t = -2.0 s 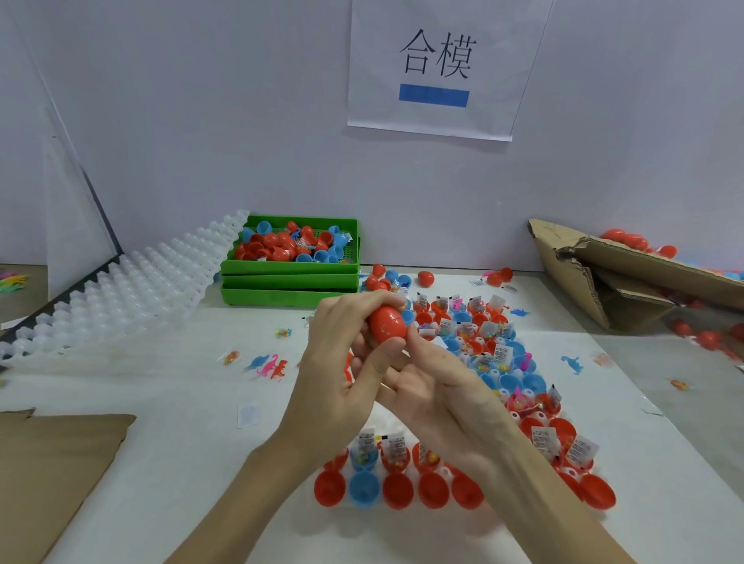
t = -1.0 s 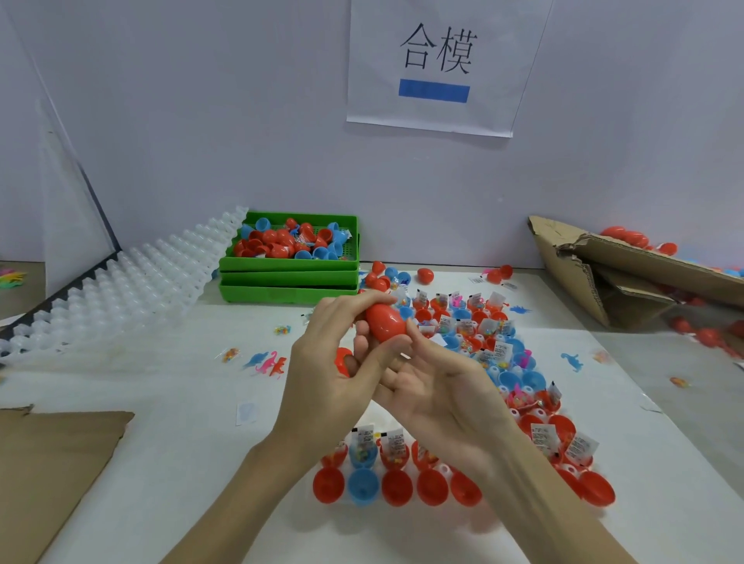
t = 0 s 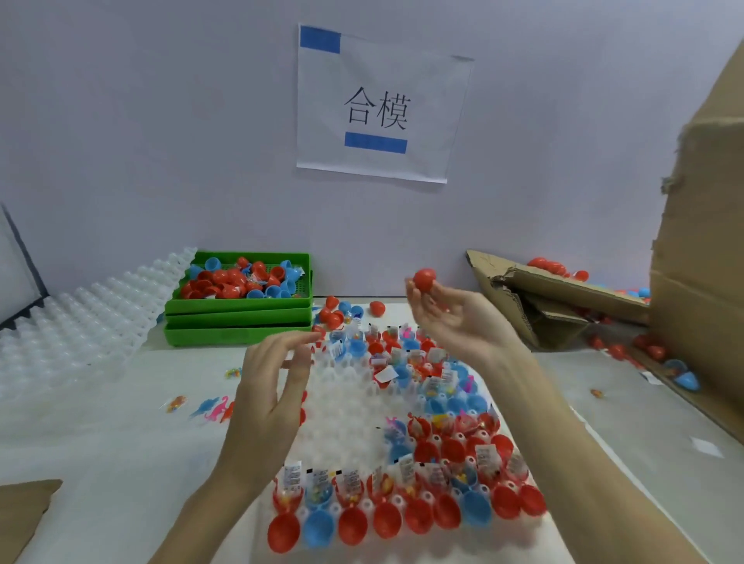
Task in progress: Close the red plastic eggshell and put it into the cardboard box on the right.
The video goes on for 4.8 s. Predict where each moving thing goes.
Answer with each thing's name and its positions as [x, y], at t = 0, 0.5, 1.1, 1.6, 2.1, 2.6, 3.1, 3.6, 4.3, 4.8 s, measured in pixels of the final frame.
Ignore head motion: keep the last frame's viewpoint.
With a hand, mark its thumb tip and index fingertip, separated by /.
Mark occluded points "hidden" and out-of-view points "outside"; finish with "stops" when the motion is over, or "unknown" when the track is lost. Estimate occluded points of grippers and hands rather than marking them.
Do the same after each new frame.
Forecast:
red plastic eggshell: [382, 376] [382, 376] [380, 374] [379, 375] [358, 363] [341, 386] [348, 369] stops
left hand: [303, 348]/[323, 335] [309, 363]/[322, 374] [307, 367]/[319, 377] [305, 364]/[317, 375] [317, 367]/[317, 359] [333, 372]/[338, 355] [339, 379]/[347, 351] [347, 382]/[345, 348] [347, 383]/[342, 342] [358, 388]/[347, 334]
right hand: [423, 288]/[405, 283] [441, 309]/[428, 304] [388, 372]/[382, 368] [385, 376]/[379, 366] [373, 369]/[369, 362] [350, 395]/[351, 381] [359, 378]/[360, 356] [358, 375]/[358, 351] [360, 374]/[353, 356] [361, 366]/[335, 361]

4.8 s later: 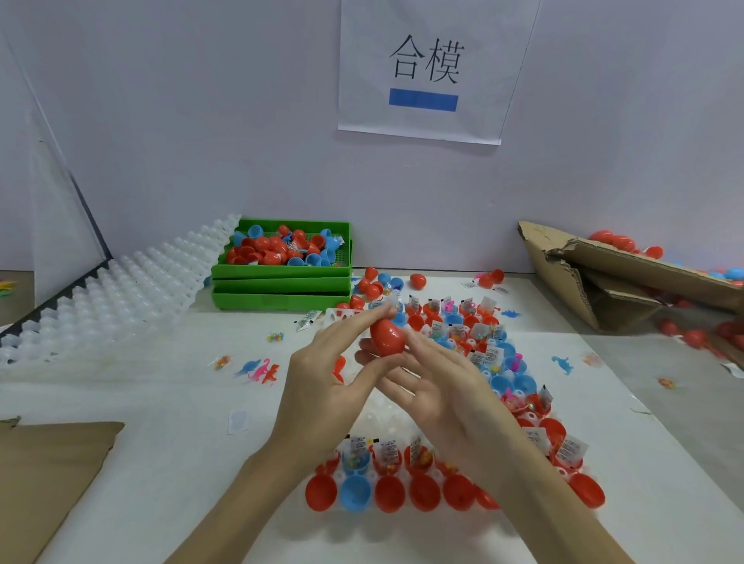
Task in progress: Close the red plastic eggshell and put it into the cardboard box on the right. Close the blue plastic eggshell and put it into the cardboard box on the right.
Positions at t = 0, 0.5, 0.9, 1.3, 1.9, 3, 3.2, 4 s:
red plastic eggshell: [387, 337] [395, 342] [396, 337] [394, 356] [389, 354] hidden hidden hidden
blue plastic eggshell: hidden hidden hidden hidden hidden [442, 344] [440, 343] [380, 359]
left hand: [398, 358]/[387, 302] [407, 363]/[402, 314] [384, 340]/[404, 307] [387, 341]/[390, 339] [384, 336]/[387, 342] [336, 313]/[356, 342] [337, 317]/[356, 347] [364, 341]/[369, 330]
right hand: [402, 336]/[374, 330] [410, 334]/[370, 340] [397, 340]/[386, 316] [375, 368]/[393, 335] [378, 371]/[382, 335] [448, 320]/[444, 319] [441, 348]/[437, 346] [403, 366]/[393, 367]

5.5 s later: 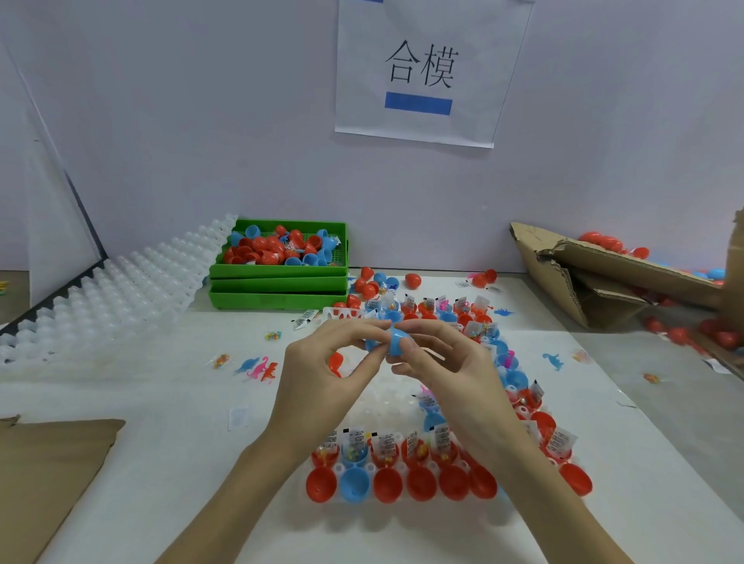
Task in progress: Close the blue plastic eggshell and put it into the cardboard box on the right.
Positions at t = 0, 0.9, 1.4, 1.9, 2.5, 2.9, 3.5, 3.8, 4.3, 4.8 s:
left hand: [383, 351]/[387, 333] [387, 354]/[383, 317] [389, 356]/[385, 315] [391, 350]/[398, 317] [406, 365]/[403, 320] [394, 361]/[403, 323] [398, 357]/[400, 324] [397, 356]/[402, 321] [378, 331]/[376, 332] [388, 336]/[383, 344]
right hand: [401, 332]/[396, 319] [407, 332]/[395, 316] [404, 339]/[394, 322] [403, 337]/[391, 336] [408, 340]/[372, 332] [407, 330]/[364, 338] [405, 332]/[359, 344] [405, 330]/[363, 338] [373, 365]/[380, 333] [373, 370]/[383, 323]

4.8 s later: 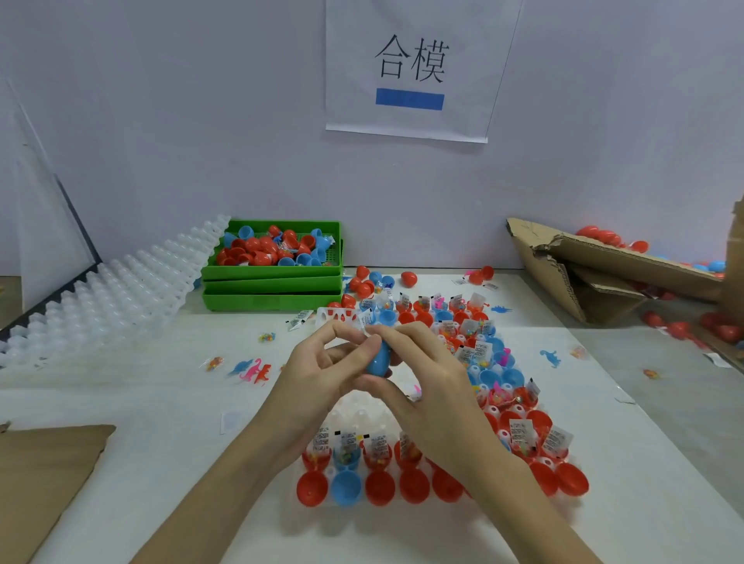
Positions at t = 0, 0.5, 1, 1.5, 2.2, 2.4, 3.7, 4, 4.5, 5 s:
blue plastic eggshell: [377, 357] [373, 353] [533, 191] hidden hidden hidden hidden hidden hidden hidden
blue plastic eggshell: [369, 316] [369, 316] [369, 316] [369, 316] [362, 314] [354, 337] [370, 339] [375, 338] [371, 335] [368, 339]
left hand: [377, 336]/[373, 344] [365, 334]/[374, 346] [313, 311]/[337, 336] [307, 313]/[328, 340] [324, 329]/[324, 334] [344, 336]/[341, 336] [372, 350]/[371, 339] [371, 347]/[377, 329] [374, 347]/[368, 313] [383, 359]/[375, 307]
right hand: [363, 371]/[373, 323] [371, 370]/[371, 330] [524, 191]/[515, 206] [395, 315]/[386, 313] [375, 320]/[368, 316] [370, 348]/[360, 344] [389, 337]/[378, 325] [389, 339]/[376, 322] [388, 335]/[377, 314] [383, 336]/[369, 329]

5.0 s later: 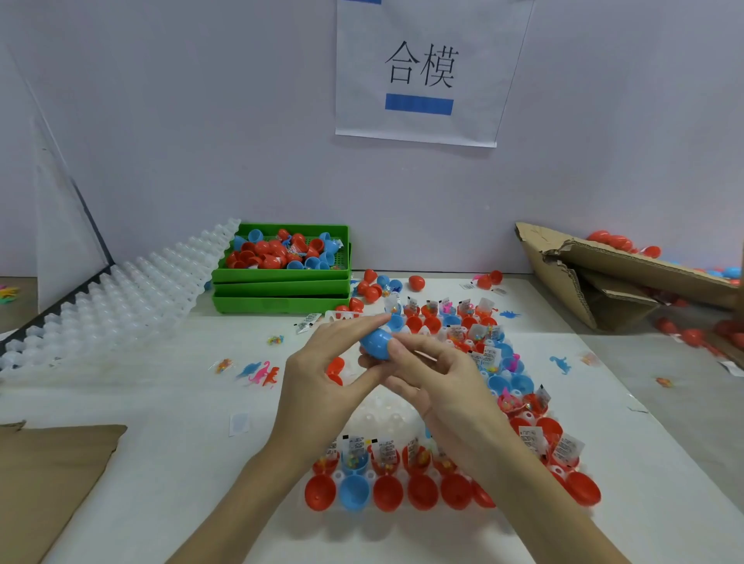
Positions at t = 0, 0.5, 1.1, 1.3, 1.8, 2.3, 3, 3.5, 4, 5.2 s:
blue plastic eggshell: [378, 344] [381, 345] [390, 345] [389, 342] [392, 343] [386, 346] [384, 347] [393, 341] [387, 346] [289, 245]
left hand: [392, 364]/[384, 312] [390, 363]/[392, 317] [392, 359]/[397, 319] [392, 357]/[397, 319] [366, 334]/[390, 316] [375, 340]/[378, 336] [390, 350]/[381, 337] [396, 356]/[381, 318] [399, 344]/[385, 392] [389, 304]/[388, 301]
right hand: [392, 341]/[378, 334] [388, 340]/[357, 336] [409, 333]/[364, 338] [403, 329]/[365, 332] [368, 361]/[390, 321] [372, 366]/[379, 318] [373, 370]/[380, 307] [387, 361]/[391, 304] [384, 357]/[383, 313] [439, 329]/[429, 312]

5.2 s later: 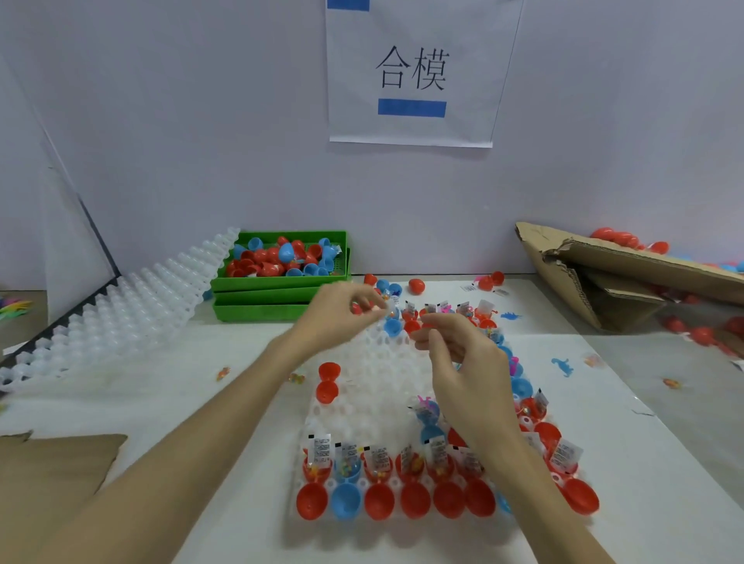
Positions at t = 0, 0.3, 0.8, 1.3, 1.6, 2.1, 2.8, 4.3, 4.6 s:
blue plastic eggshell: [393, 326] [395, 326] [395, 319] [384, 357] [382, 355] [368, 350] [370, 348] [367, 354] [379, 358]
left hand: [385, 309]/[384, 306] [402, 331]/[397, 330] [395, 322]/[392, 320] [367, 371]/[369, 367] [372, 364]/[364, 353] [367, 355]/[359, 327] [364, 357]/[361, 326] [366, 375]/[359, 337] [376, 380]/[367, 343]
right hand: [432, 334]/[422, 317] [435, 336]/[421, 324] [434, 338]/[417, 332] [394, 353]/[392, 313] [390, 349]/[387, 328] [378, 363]/[366, 325] [378, 361]/[375, 332] [351, 372]/[358, 332] [358, 368]/[358, 352]

